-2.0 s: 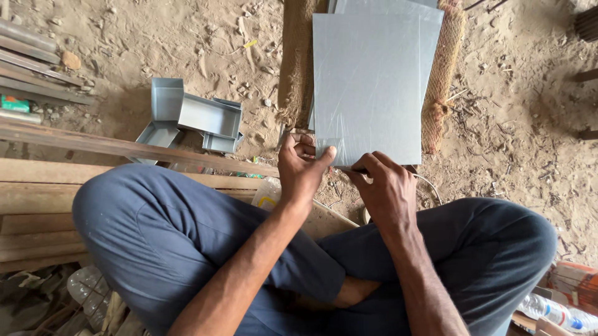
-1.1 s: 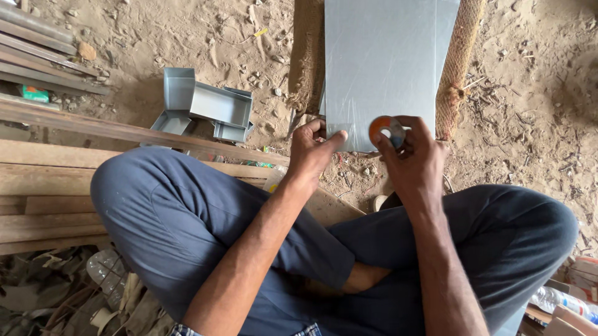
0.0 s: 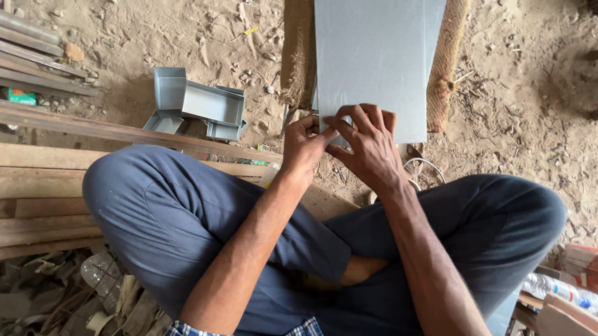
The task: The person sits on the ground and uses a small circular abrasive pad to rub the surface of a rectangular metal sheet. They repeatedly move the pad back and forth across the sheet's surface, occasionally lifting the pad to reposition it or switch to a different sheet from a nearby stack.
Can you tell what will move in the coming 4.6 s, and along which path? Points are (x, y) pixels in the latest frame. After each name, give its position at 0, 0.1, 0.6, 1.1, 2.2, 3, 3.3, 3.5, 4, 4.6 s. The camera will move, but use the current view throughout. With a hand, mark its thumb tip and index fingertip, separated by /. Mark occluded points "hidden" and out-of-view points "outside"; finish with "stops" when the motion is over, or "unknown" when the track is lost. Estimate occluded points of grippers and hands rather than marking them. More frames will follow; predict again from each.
left hand: (334, 129)/(333, 122) (335, 127)/(332, 120) (324, 138)/(328, 118) (339, 148)/(328, 119) (331, 136)/(330, 120) (300, 138)/(304, 124) (299, 133)/(298, 119) (304, 134)/(302, 122) (305, 131)/(305, 120) (306, 138)/(306, 122)
right hand: (325, 152)/(327, 121) (324, 150)/(326, 121) (329, 146)/(334, 113) (330, 143)/(336, 112) (333, 147)/(334, 119) (322, 156)/(326, 122) (323, 155)/(325, 120) (323, 152)/(325, 119) (323, 145)/(323, 113) (324, 146)/(323, 113)

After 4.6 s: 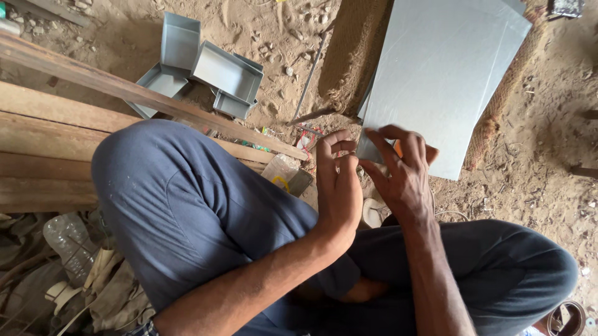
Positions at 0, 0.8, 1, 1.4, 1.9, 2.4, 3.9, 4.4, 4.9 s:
orange and blue abrasive disc: (408, 148) (408, 148) (408, 148) (408, 148) (413, 150) (418, 151) (429, 144) stops
left hand: (350, 158)/(350, 137) (351, 157)/(346, 136) (363, 160)/(354, 136) (376, 153)/(371, 146) (380, 145)/(368, 148) (377, 152)/(375, 149) (378, 147)/(370, 142) (344, 140)/(342, 120) (344, 139)/(351, 122)
right hand: (358, 165)/(369, 129) (360, 167)/(370, 134) (363, 163)/(371, 129) (365, 167)/(370, 132) (365, 171)/(375, 134) (403, 168)/(428, 136) (363, 169)/(369, 133) stops

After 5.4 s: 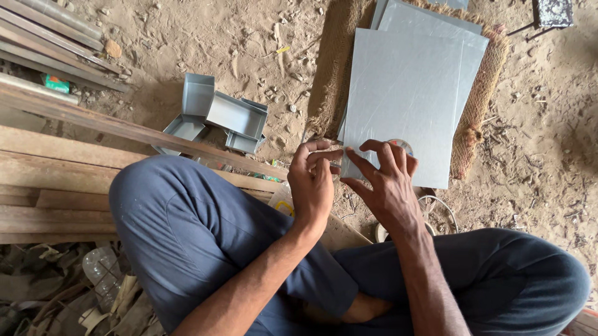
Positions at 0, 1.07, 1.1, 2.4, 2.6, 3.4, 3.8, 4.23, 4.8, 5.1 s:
orange and blue abrasive disc: (397, 155) (397, 155) (397, 155) (388, 159) (374, 150) (367, 158) (373, 206) (382, 182) (364, 164) (360, 176)
left hand: (323, 156)/(329, 144) (325, 161)/(334, 158) (327, 162)/(335, 158) (351, 164)/(351, 172) (351, 163)/(354, 164) (351, 165)/(354, 169) (349, 162)/(346, 175) (349, 161)/(341, 164) (347, 162)/(350, 168) (348, 162)/(346, 174)
right hand: (343, 184)/(349, 150) (340, 186)/(347, 153) (340, 186)/(347, 153) (387, 146)/(401, 132) (383, 134)/(387, 126) (374, 145)/(372, 146) (384, 189)/(385, 180) (383, 176)/(391, 174) (367, 162)/(378, 152) (365, 171)/(376, 162)

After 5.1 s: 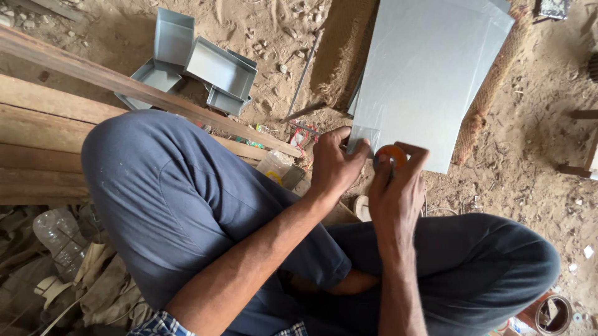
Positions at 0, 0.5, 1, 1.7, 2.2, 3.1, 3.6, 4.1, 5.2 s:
orange and blue abrasive disc: (390, 161) (390, 160) (392, 152) (397, 128) (396, 128) (389, 160) (392, 158) (392, 155) hidden
large rectangular metal sheet: (417, 78) (417, 78) (417, 78) (417, 78) (417, 78) (417, 78) (417, 78) (417, 78) (415, 123)
small square metal piece: (363, 141) (363, 141) (363, 141) (363, 143) (361, 142) (362, 143) (365, 142) (364, 143) (341, 135)
left hand: (364, 141)/(359, 154) (364, 142)/(361, 151) (366, 142)/(365, 147) (363, 143)/(367, 140) (363, 143)/(367, 140) (365, 143)/(357, 154) (366, 144)/(364, 151) (366, 144)/(363, 153) (344, 139)/(338, 117)
right hand: (386, 154)/(399, 145) (385, 152)/(399, 145) (387, 147)/(402, 140) (394, 125)/(407, 118) (392, 124)/(406, 117) (386, 151)/(399, 146) (388, 151)/(400, 145) (387, 150)/(399, 145) (431, 197)/(438, 196)

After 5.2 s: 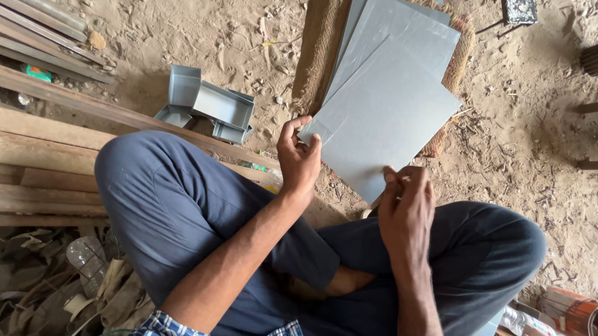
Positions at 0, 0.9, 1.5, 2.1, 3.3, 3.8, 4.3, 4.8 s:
orange and blue abrasive disc: hidden (338, 126) (323, 111) (339, 123) (362, 124) stops
left hand: (317, 136)/(310, 118) (314, 134)/(307, 115) (314, 135)/(308, 121) (315, 133)/(311, 119) (317, 135)/(312, 120) (319, 136)/(314, 120) (293, 126)/(297, 108) (296, 120)/(304, 98)
right hand: (392, 173)/(400, 172) (339, 129)/(338, 125) (319, 114)/(324, 116) (333, 124)/(338, 125) (356, 133)/(375, 106) (317, 165)/(337, 125) (318, 156)/(334, 131) (316, 153)/(335, 130)

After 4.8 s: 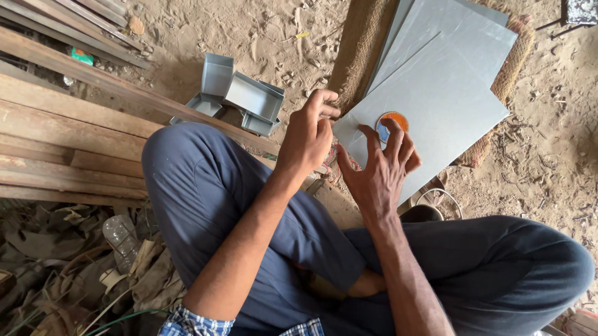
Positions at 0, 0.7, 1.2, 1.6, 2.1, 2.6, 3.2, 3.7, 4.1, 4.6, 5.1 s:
left hand: (322, 116)/(332, 94) (322, 115)/(333, 97) (319, 119)/(331, 101) (322, 128)/(321, 121) (330, 120)/(328, 125) (329, 125)/(326, 126) (323, 119)/(327, 118) (349, 131)/(346, 124) (359, 133)/(339, 117) (350, 126)/(334, 119) (346, 128)/(332, 124)

